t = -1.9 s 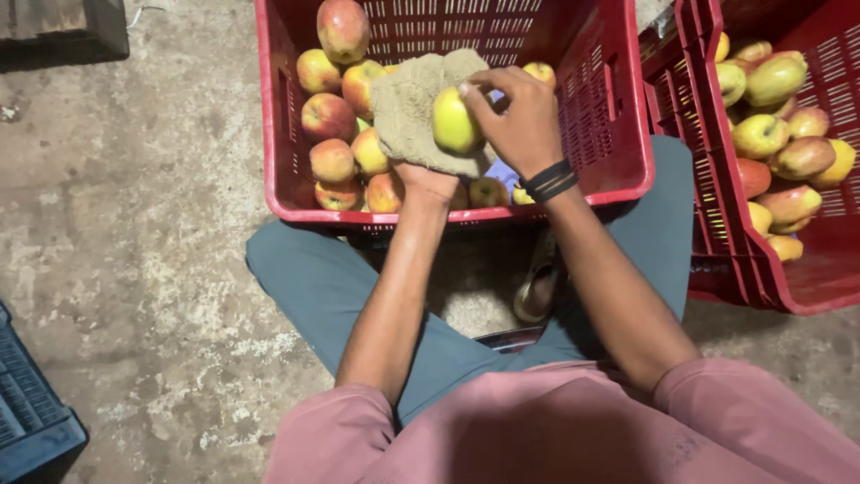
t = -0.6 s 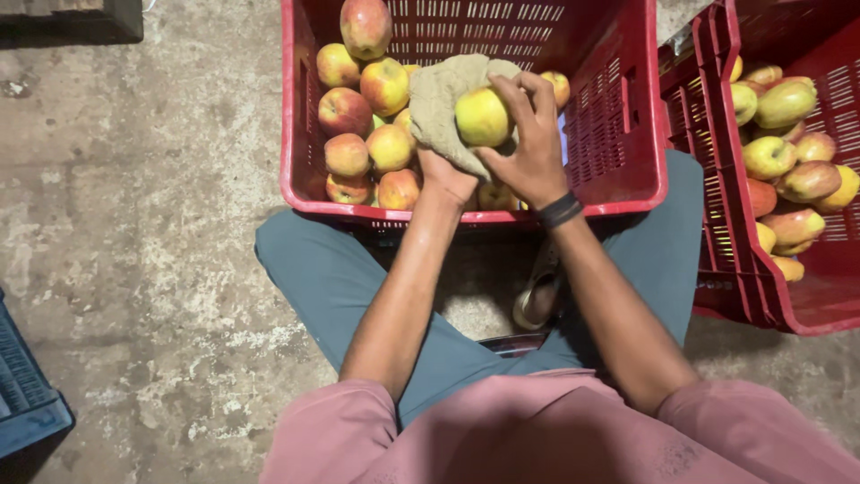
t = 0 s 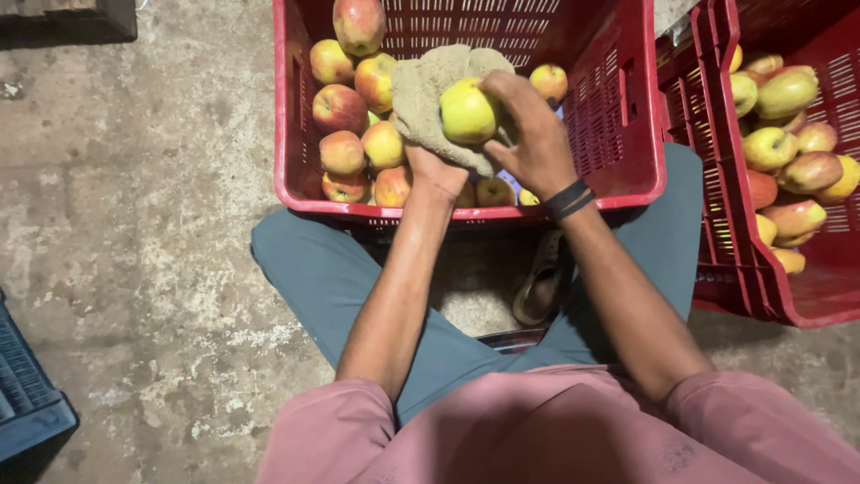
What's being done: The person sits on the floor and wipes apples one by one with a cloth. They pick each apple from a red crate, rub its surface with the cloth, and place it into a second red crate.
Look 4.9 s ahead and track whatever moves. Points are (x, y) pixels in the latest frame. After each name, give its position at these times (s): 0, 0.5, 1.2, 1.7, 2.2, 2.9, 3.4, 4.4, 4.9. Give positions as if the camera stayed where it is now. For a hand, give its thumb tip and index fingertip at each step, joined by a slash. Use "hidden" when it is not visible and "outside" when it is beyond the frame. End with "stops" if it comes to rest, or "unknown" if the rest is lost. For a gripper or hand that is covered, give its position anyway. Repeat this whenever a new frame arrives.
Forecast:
beige cloth: (430, 100) (453, 95) (461, 88) (467, 76) (480, 128) (448, 89) (456, 81) (462, 90) (480, 93)
yellow-green apple: (468, 112) (488, 130) (486, 123) (479, 132) (500, 126) (465, 125) (479, 124) (475, 126) (510, 129)
left hand: (410, 103)/(446, 82) (433, 105)/(465, 87) (441, 96)/(477, 80) (433, 98)/(476, 83) (476, 106)/(514, 97) (428, 99)/(462, 80) (429, 96)/(471, 80) (445, 102)/(483, 86) (447, 105)/(484, 90)
right hand: (483, 144)/(488, 83) (492, 163)/(494, 101) (489, 153)/(491, 79) (491, 155)/(499, 98) (500, 149)/(529, 99) (482, 143)/(489, 97) (491, 164)/(496, 82) (486, 154)/(481, 94) (508, 148)/(524, 87)

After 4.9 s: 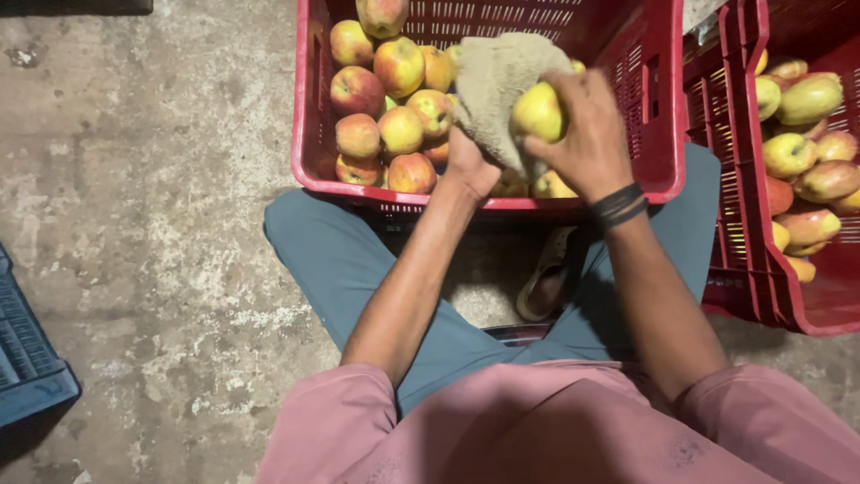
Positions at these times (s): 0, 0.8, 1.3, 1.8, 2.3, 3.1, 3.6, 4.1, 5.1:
beige cloth: (500, 83) (499, 94) (468, 79) (444, 67) (450, 74) (458, 85) (460, 83) (455, 83) (445, 80)
yellow-green apple: (539, 114) (697, 80) (809, 103) (785, 141) stops
yellow apple with orange blush: (509, 184) (509, 184) (509, 184) (509, 184) (508, 188) (550, 68) (483, 118) (488, 120) (477, 104)
left hand: (467, 94)/(505, 80) (450, 89)/(489, 70) (417, 77)/(451, 53) (383, 86)/(425, 49) (394, 86)/(433, 54) (411, 80)/(443, 51) (426, 99)/(462, 72) stops
right hand: (528, 138)/(549, 77) (677, 113)/(719, 60) (781, 115)/(818, 86) (487, 182)/(499, 160) (502, 199)/(500, 187) (565, 87)/(579, 37) (481, 151)/(497, 76) (531, 107)/(536, 95) (484, 131)/(502, 66)

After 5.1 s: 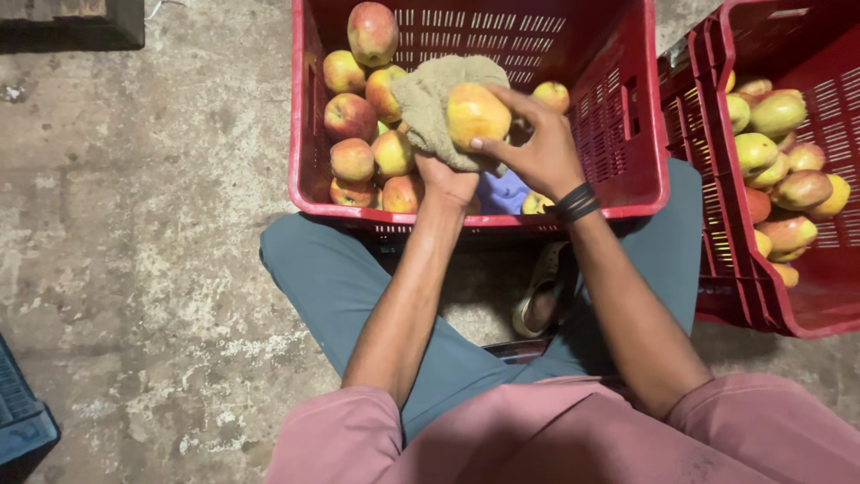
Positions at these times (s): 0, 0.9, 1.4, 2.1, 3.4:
beige cloth: (435, 102) (457, 97) (443, 98) (438, 100) (443, 90)
yellow apple with orange blush: (477, 117) (505, 129) (494, 111) (484, 108) (476, 134)
left hand: (414, 117)/(448, 94) (446, 121)/(464, 109) (431, 116)/(461, 99) (417, 118)/(454, 95) (410, 122)/(450, 99)
right hand: (476, 147)/(491, 87) (485, 140)/(511, 100) (485, 149)/(511, 79) (477, 145)/(506, 87) (485, 138)/(478, 102)

